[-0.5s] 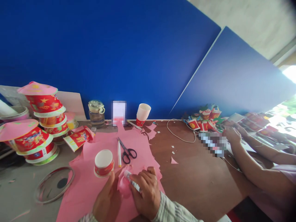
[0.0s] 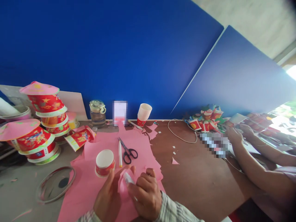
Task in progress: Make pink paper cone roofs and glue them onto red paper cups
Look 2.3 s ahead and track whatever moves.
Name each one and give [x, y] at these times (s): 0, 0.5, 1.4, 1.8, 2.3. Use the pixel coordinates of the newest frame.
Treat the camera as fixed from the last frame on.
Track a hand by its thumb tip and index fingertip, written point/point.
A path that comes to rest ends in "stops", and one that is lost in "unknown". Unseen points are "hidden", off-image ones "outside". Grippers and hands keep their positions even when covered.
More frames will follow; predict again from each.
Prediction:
white glue stick: [130, 184] [133, 184] [135, 183] [141, 171] [141, 160]
right hand: [134, 187]/[128, 188] [134, 185]/[129, 180] [133, 184]/[131, 181] [144, 174]/[141, 168] [145, 165]/[142, 158]

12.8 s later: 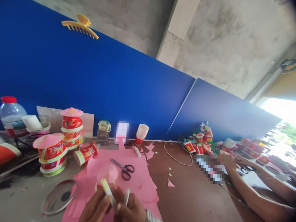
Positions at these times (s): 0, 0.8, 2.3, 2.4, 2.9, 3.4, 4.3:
white marker with yellow end: [127, 197] [134, 178] [140, 176] [139, 174] [140, 178] [138, 190] [138, 181]
white marker pen: [111, 198] [117, 195] [116, 198] [115, 194] [118, 198] [114, 210] [114, 196]
pale yellow marker cap: [105, 185] [121, 185] [121, 188] [121, 185] [123, 188] [120, 198] [119, 187]
left hand: [107, 199]/[112, 187] [119, 197]/[121, 195] [119, 198]/[121, 195] [119, 197]/[121, 195] [120, 196]/[122, 193] [118, 203]/[121, 201] [120, 196]/[122, 194]
right hand: [119, 198]/[114, 203] [135, 177]/[130, 187] [143, 177]/[140, 176] [143, 178]/[140, 177] [142, 179]/[141, 177] [140, 187]/[139, 187] [141, 179]/[139, 179]

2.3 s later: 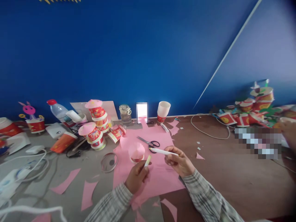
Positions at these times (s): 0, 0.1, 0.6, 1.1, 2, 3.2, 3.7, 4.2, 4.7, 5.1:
white marker with yellow end: [164, 152] [163, 151] [165, 154] [164, 163] [162, 156] [165, 149] [165, 154] [164, 154] [167, 152] [166, 155]
white marker pen: [145, 167] [145, 164] [147, 167] [146, 174] [144, 166] [145, 165] [143, 168] stops
pale yellow marker cap: [148, 160] [148, 158] [150, 160] [149, 167] [147, 159] stops
right hand: [167, 154]/[164, 152] [167, 155]/[165, 152] [166, 155]/[165, 153] [165, 161]/[164, 160] [165, 155]/[164, 154] [168, 153]/[164, 148] [170, 152]/[166, 150] [170, 148]/[165, 150] stops

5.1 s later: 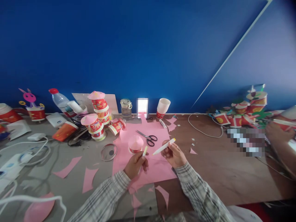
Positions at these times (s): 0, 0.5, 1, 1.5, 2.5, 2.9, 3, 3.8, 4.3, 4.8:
white marker with yellow end: [164, 147] [164, 147] [163, 146] [164, 144] [164, 143] [165, 145] [165, 146] [158, 151] [157, 150] [166, 148]
white marker pen: [143, 158] [143, 158] [143, 159] [145, 165] [145, 166] [149, 167] stops
pale yellow marker cap: [146, 150] [146, 150] [146, 151] [149, 154] [160, 148] [160, 151] [160, 152] [155, 158] [153, 162] [153, 163]
left hand: [146, 156]/[148, 155] [147, 156]/[148, 155] [147, 157]/[148, 155] [149, 160]/[152, 158] [149, 160]/[151, 159] [150, 163]/[152, 160] [150, 162]/[152, 159] [150, 163]/[153, 160] [151, 165]/[155, 162] [150, 164]/[152, 162]
right hand: [168, 142]/[164, 143] [168, 141]/[164, 144] [167, 142]/[162, 143] [164, 145]/[162, 141] [160, 145]/[162, 140] [160, 147]/[161, 141] [159, 147]/[161, 142] [155, 156]/[153, 149] [154, 155]/[153, 149] [162, 151]/[163, 146]

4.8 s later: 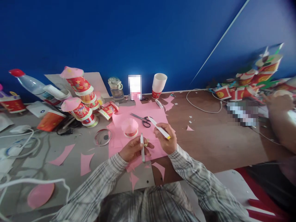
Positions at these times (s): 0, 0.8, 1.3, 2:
white marker with yellow end: [160, 128] [163, 131] [163, 136] [163, 145]
white marker pen: [142, 149] [140, 150] [136, 147] [136, 148]

